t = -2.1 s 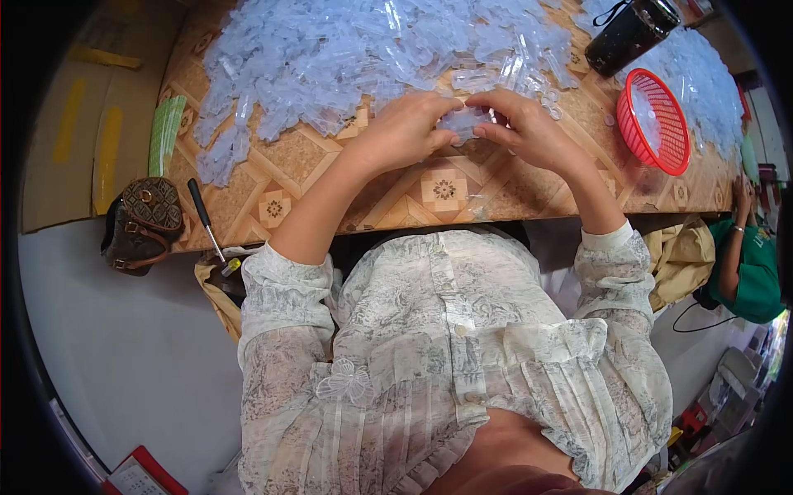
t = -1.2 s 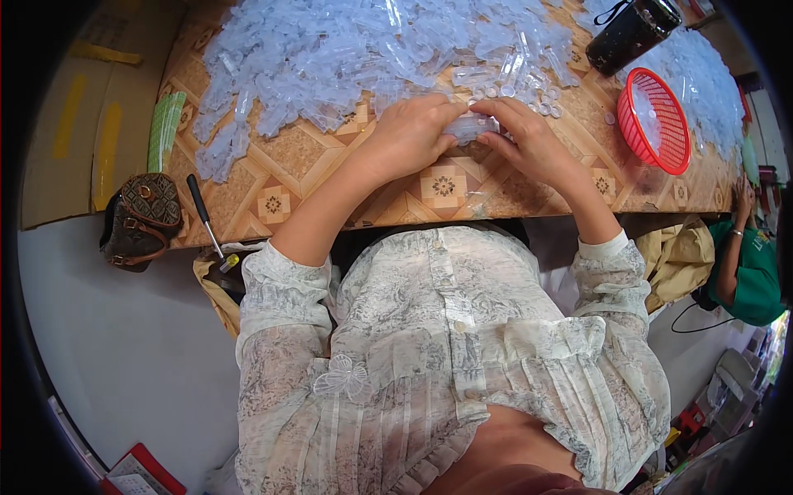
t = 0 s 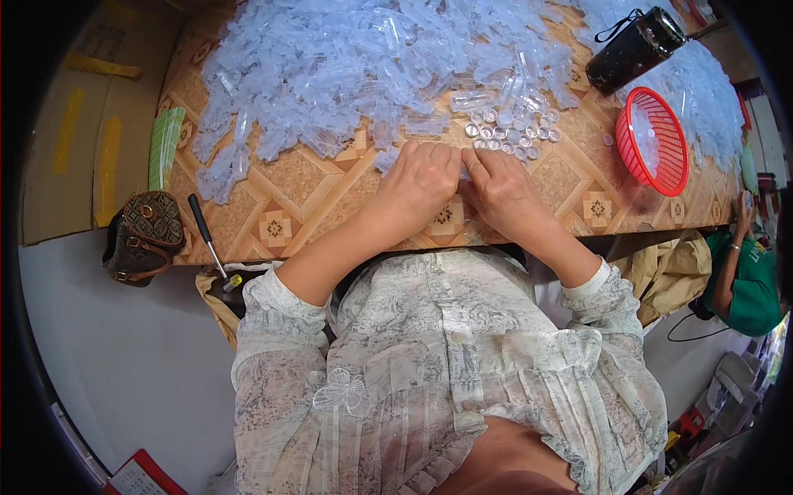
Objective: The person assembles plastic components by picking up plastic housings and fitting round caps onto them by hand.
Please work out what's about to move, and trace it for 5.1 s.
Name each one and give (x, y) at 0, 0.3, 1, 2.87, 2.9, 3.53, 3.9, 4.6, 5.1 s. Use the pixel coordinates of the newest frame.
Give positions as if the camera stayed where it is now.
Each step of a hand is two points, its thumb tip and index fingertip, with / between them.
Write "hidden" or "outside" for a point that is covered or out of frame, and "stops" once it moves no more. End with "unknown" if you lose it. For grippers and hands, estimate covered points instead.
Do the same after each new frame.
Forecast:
bunch of clear plastic housings: (463, 168) (464, 162) (447, 134) (399, 139) (397, 140) (393, 143) (370, 138) (314, 211) (285, 310)
left hand: (444, 176)/(447, 168) (442, 169)/(450, 145) (447, 159)/(445, 130) (415, 151)/(394, 122) (413, 153)/(391, 124) (410, 154)/(386, 126) (383, 142)/(361, 123) (322, 215)/(302, 202) (280, 316)/(284, 309)
right hand: (467, 186)/(465, 154) (473, 175)/(466, 139) (466, 147)/(463, 131) (431, 153)/(434, 132) (430, 152)/(433, 131) (430, 80)/(449, 81) (440, 102)/(458, 76) (336, 212)/(329, 190) (318, 290)/(300, 279)

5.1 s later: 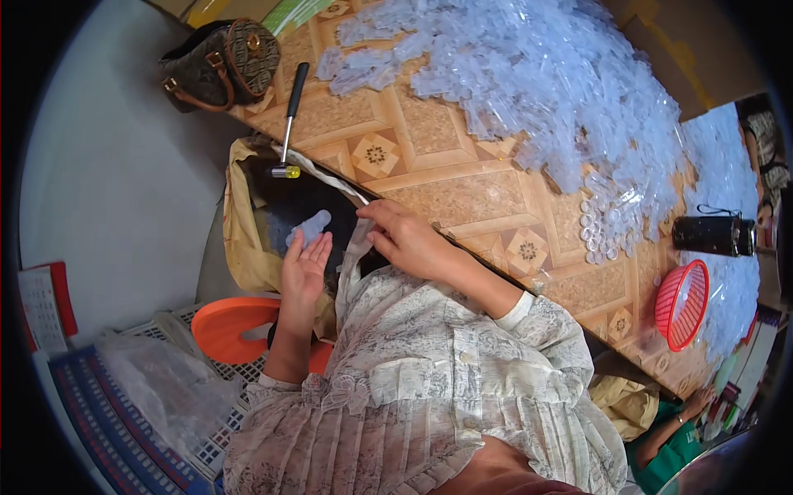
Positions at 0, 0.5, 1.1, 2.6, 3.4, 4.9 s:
bunch of clear plastic housings: hidden hidden (491, 111) (570, 176) (582, 173) (592, 191)
left hand: (301, 232)/(306, 227) (485, 108)/(471, 82) (501, 120)/(492, 103) (563, 157)/(576, 162) (569, 164)/(577, 147) (584, 201)/(593, 163)
right hand: (373, 236)/(362, 214) (526, 158)/(531, 142) (555, 182)/(564, 161) (616, 202)/(632, 203) (588, 197)/(594, 177) (580, 221)/(610, 186)

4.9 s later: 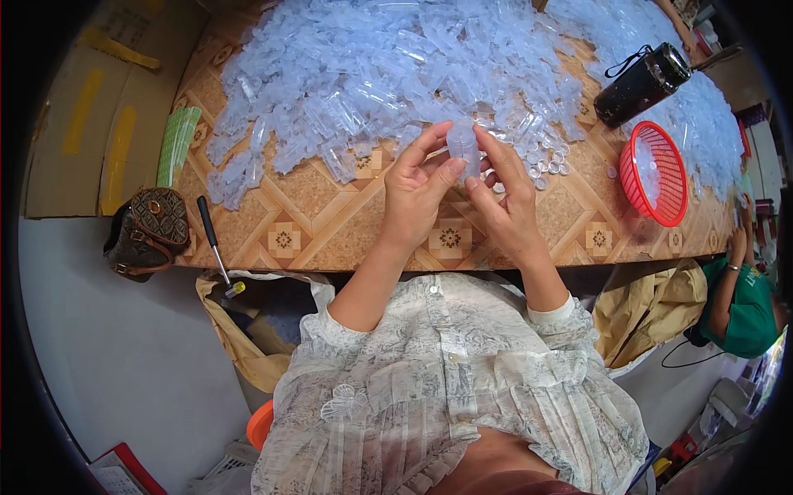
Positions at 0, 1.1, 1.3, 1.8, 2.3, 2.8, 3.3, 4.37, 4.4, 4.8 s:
bunch of clear plastic housings: (463, 150) (469, 154) (471, 155) (467, 160) stops
left hand: (460, 165)/(447, 123) (466, 177)/(457, 128) (468, 180)/(460, 131) (465, 172)/(462, 136) (463, 173)/(462, 141) (462, 180)/(464, 143) (462, 181)/(461, 143) (448, 159)/(455, 138) stops
right hand: (474, 182)/(477, 131) (475, 182)/(481, 134) (478, 184)/(480, 140) (477, 182)/(481, 144) (477, 187)/(479, 147) (474, 189)/(477, 148) (474, 188)/(477, 146) (468, 175)/(469, 138) stops

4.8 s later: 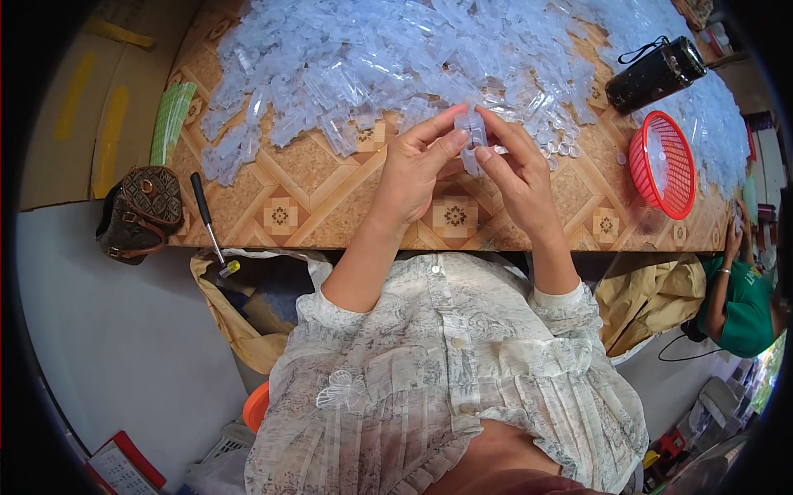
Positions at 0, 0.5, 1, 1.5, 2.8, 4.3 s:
bunch of clear plastic housings: (471, 139) (471, 138) (463, 132) (453, 137) (432, 132) (453, 144)
left hand: (460, 135)/(464, 110) (468, 146)/(469, 113) (466, 138)/(457, 109) (446, 138)/(446, 110) (412, 132)/(437, 124) (441, 161)/(446, 130)
right hand: (481, 153)/(480, 113) (482, 161)/(484, 115) (463, 161)/(472, 104) (449, 168)/(465, 131) (525, 128)/(530, 115) (467, 156)/(459, 124)

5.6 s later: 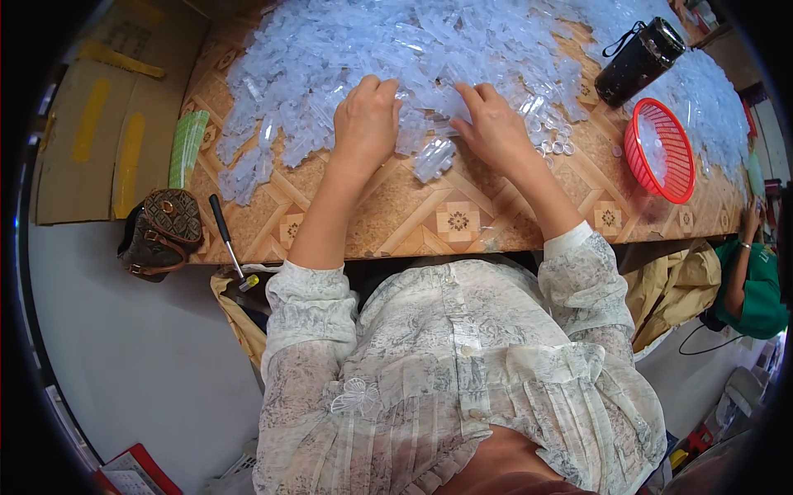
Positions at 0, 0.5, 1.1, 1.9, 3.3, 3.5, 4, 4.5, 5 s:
bunch of clear plastic housings: hidden hidden hidden (451, 98) (457, 117) (457, 118) (461, 128) (449, 127) (442, 138)
left hand: (397, 107)/(398, 90) (410, 84)/(407, 69) (395, 64)/(389, 51) (442, 107)/(433, 74) (465, 131)/(448, 94) (468, 131)/(450, 95) (464, 139)/(467, 103) (430, 122)/(446, 99) (428, 137)/(424, 107)
right hand: (459, 118)/(461, 88) (458, 120)/(463, 87) (460, 113)/(475, 78) (458, 128)/(472, 79) (458, 151)/(468, 96) (460, 147)/(471, 98) (463, 156)/(469, 112) (451, 152)/(464, 114) (443, 164)/(451, 128)

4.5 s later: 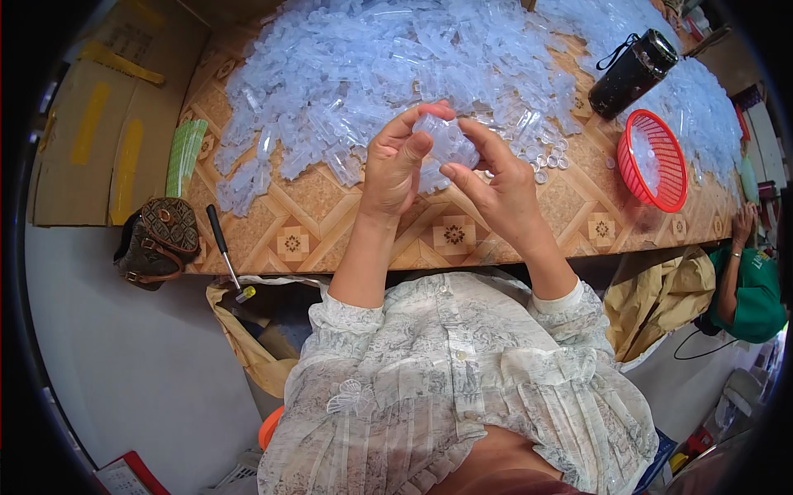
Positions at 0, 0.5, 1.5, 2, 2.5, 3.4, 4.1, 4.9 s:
bunch of clear plastic housings: (446, 141) (439, 153) (412, 202) (451, 179) (456, 166) (470, 174) (429, 196) (400, 190)
left hand: (428, 137)/(443, 114) (425, 152)/(421, 121) (425, 219)/(415, 190) (449, 171)/(459, 154) (453, 183)/(450, 155) (454, 188)/(461, 164) (427, 220)/(423, 181) (412, 136)/(415, 120)
right hand: (448, 166)/(461, 128) (439, 178)/(448, 143) (470, 178)/(468, 171) (488, 156)/(477, 135) (470, 173)/(461, 147) (480, 186)/(470, 160) (479, 173)/(474, 148) (496, 116)/(485, 115)

